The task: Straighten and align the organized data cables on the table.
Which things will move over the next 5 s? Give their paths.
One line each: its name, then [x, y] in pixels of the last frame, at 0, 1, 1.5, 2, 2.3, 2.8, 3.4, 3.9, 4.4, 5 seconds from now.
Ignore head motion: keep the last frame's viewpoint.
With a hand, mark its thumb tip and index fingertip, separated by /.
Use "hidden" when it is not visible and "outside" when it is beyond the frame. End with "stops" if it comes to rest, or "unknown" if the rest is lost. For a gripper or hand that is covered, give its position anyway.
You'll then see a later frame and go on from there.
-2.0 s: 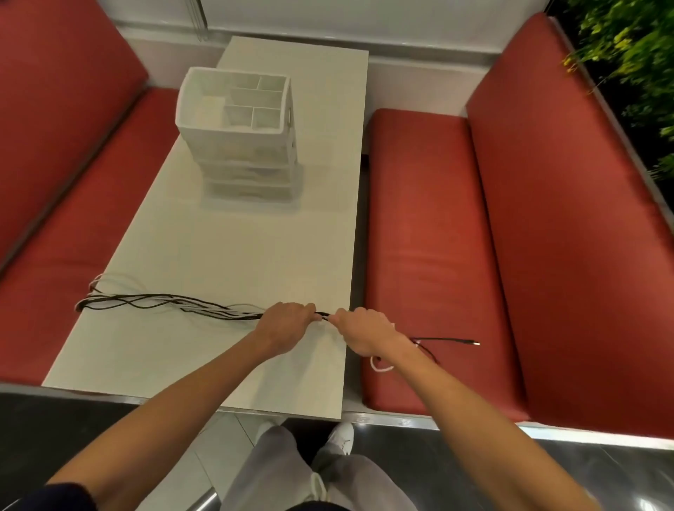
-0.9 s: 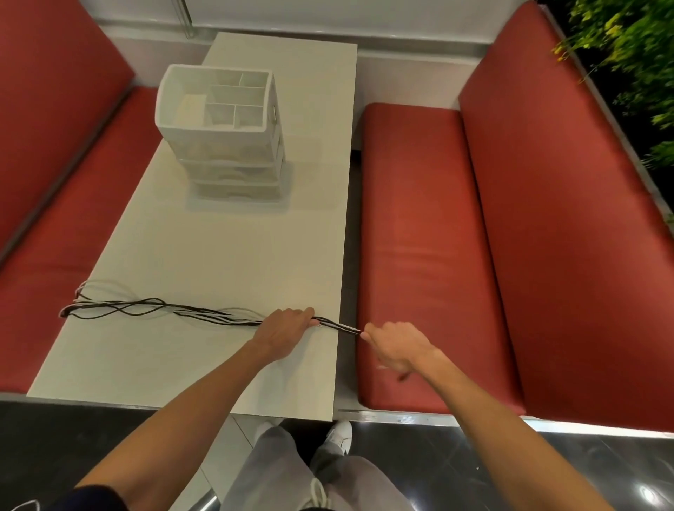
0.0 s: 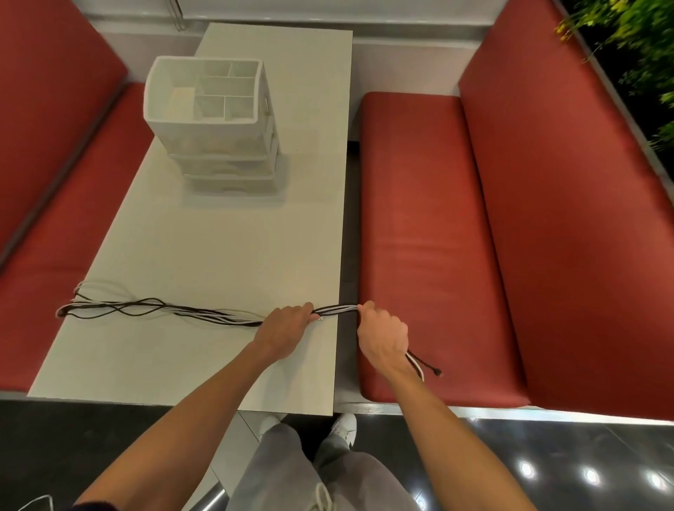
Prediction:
bundle of black and white data cables: [240, 321] [251, 324] [253, 324] [251, 325] [253, 325] [252, 325] [240, 317] [227, 308] [241, 306] [232, 302]
left hand: [315, 313]/[306, 317] [315, 315]/[305, 320] [316, 315]/[303, 322] [316, 315]/[303, 321] [317, 315]/[304, 322] [315, 313]/[302, 322] [302, 314]/[306, 325] [295, 307]/[285, 315] [330, 304]/[320, 311] [325, 298]/[316, 304]
right hand: [363, 308]/[370, 317] [396, 324]/[408, 321] [459, 333]/[470, 355] [446, 329]/[452, 331] [458, 353]/[467, 356] [444, 337]/[452, 337] [310, 310]/[315, 313] [331, 311]/[341, 313] [359, 312]/[363, 311] [333, 300]/[338, 308]

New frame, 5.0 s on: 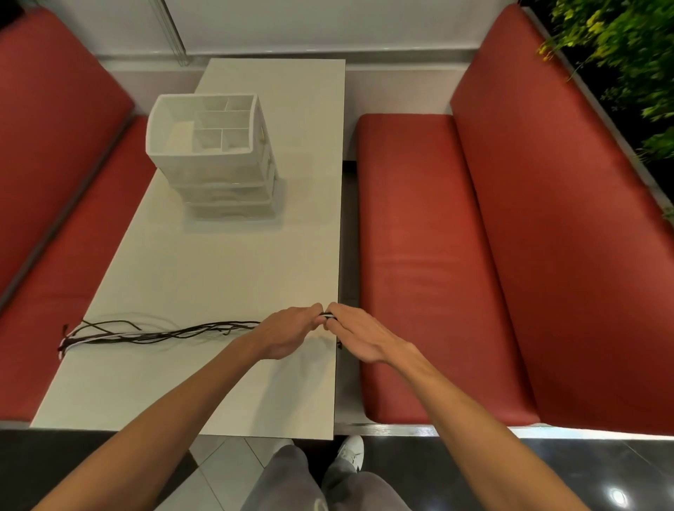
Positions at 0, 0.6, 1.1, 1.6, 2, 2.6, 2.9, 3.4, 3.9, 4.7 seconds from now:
bundle of black and white data cables: [230, 327] [246, 335] [244, 325] [238, 329] [247, 340] [302, 322] [312, 329] [303, 329] [214, 339] [280, 325]
left hand: [321, 320]/[312, 326] [315, 305]/[305, 305] [324, 319]/[324, 312] [309, 328]/[296, 333] [319, 317]/[305, 325] [300, 326]/[285, 330] [305, 327]/[290, 343] [287, 329]/[272, 336] [275, 320]/[275, 327] [268, 309]/[253, 338]
right hand: [329, 322]/[335, 329] [353, 321]/[360, 325] [323, 293]/[324, 323] [336, 319]/[353, 329] [343, 320]/[353, 321] [327, 314]/[338, 329] [328, 326]/[340, 329] [343, 326]/[353, 329] [279, 308]/[283, 335] [292, 305]/[311, 320]

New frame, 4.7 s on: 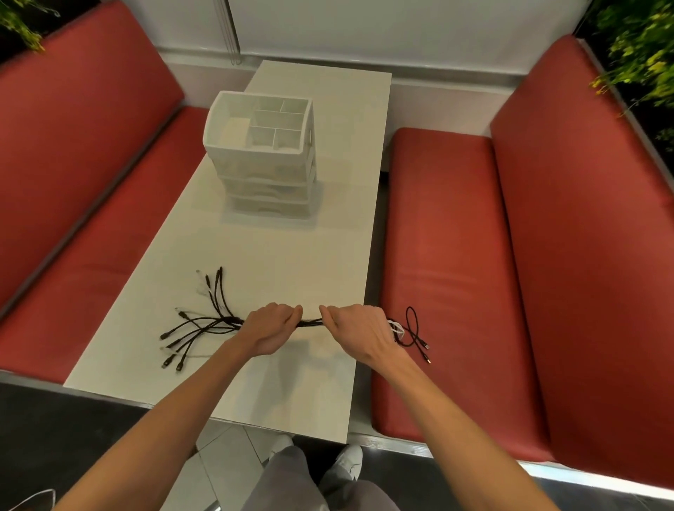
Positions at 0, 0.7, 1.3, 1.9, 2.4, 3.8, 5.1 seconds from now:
bundle of black and white data cables: [310, 322] [314, 327] [286, 308] [303, 305] [317, 300] [303, 328] [318, 305]
left hand: [299, 305]/[281, 331] [278, 322]/[267, 336] [288, 290]/[272, 315] [301, 279]/[288, 312] [295, 293]/[282, 318] [287, 326]/[288, 320] [321, 309]/[296, 327]
right hand: [324, 305]/[341, 322] [346, 309]/[345, 314] [288, 279]/[307, 315] [325, 303]/[326, 301] [356, 305]/[349, 306] [287, 304]/[303, 349] [326, 302]/[337, 300]

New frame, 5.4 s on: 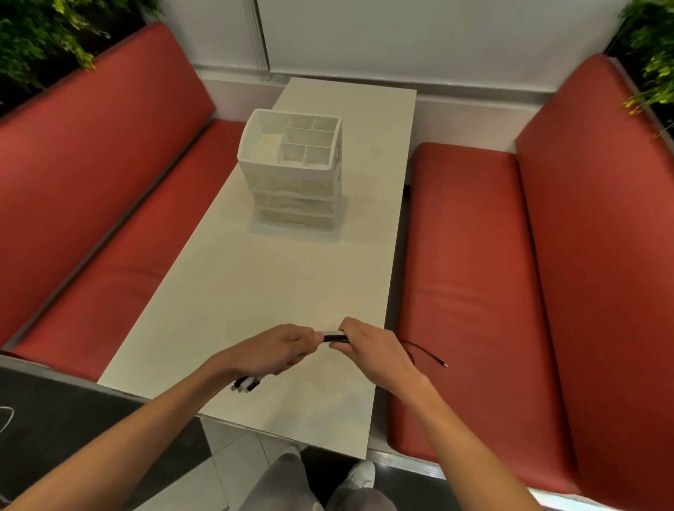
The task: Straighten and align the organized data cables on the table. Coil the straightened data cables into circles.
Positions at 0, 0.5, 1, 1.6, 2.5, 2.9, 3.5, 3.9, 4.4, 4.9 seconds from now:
bundle of black and white data cables: [334, 337] [274, 333] [220, 327] [218, 321] outside outside outside outside [19, 45] [37, 57]
left hand: [325, 332]/[299, 352] [233, 327]/[216, 339] [155, 310]/[146, 308] [144, 307]/[134, 307] [29, 200]/[63, 217] outside outside outside [0, 47]/outside outside
right hand: [332, 341]/[347, 336] [288, 338]/[308, 337] [245, 335]/[268, 339] [154, 296]/[167, 296] outside outside/[9, 90] [4, 19]/[85, 96] outside/[54, 52] outside/[108, 30] outside/[116, 71]

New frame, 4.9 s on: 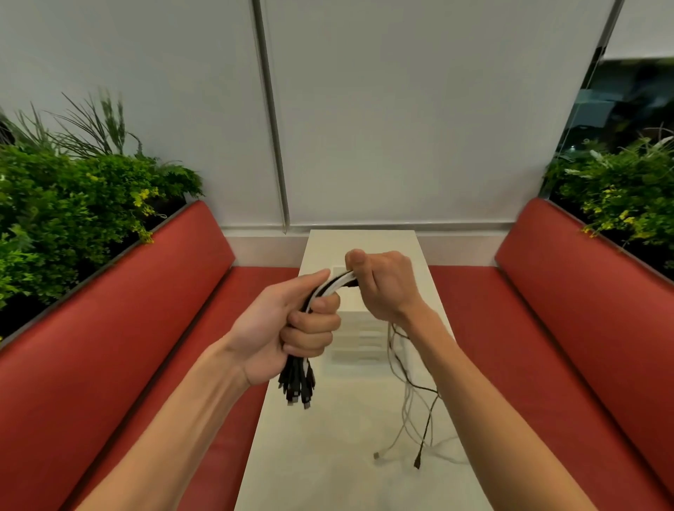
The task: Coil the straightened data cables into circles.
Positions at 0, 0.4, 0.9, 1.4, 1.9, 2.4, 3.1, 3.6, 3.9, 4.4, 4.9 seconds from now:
bundle of black and white data cables: [341, 280] [326, 284] [328, 290] [336, 290] [344, 272] [334, 313] [320, 330] [329, 326] [336, 331] [331, 333] [337, 330]
left hand: [330, 274]/[314, 306] [294, 258]/[316, 268] [282, 264]/[299, 235] [335, 275]/[357, 266] [364, 300]/[397, 333] [312, 302]/[328, 270] [319, 314]/[319, 274] [358, 352]/[352, 348] [355, 343]/[330, 359] [351, 353]/[319, 356] [345, 304]/[347, 331]
right hand: [356, 243]/[363, 277] [329, 295]/[337, 308] [352, 315]/[356, 324] [326, 293]/[319, 274] [353, 253]/[354, 244] [331, 321]/[336, 327] [336, 332]/[363, 354] [337, 307]/[367, 339] [332, 299]/[328, 300] [329, 301]/[341, 324] [348, 291]/[347, 314]

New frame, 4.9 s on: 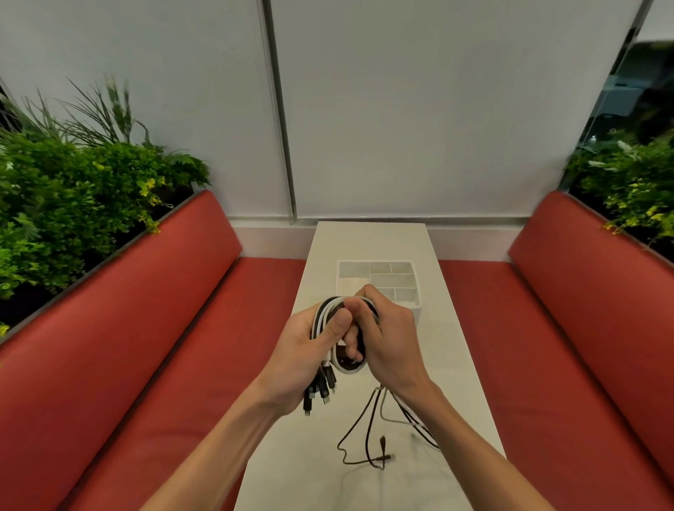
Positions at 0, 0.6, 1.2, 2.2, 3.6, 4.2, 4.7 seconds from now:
bundle of black and white data cables: [339, 335] [325, 314] [327, 304] [306, 290] [329, 336] [327, 326] [314, 315]
left hand: [349, 309]/[350, 336] [312, 291]/[303, 320] [310, 275]/[306, 303] [282, 253]/[286, 270] [308, 301]/[344, 338] [317, 301]/[317, 322] [291, 280]/[299, 301]
right hand: [352, 293]/[350, 318] [372, 327]/[389, 357] [380, 318]/[379, 322] [352, 325]/[361, 352] [305, 322]/[323, 291] [356, 294]/[352, 336] [353, 324]/[360, 358]

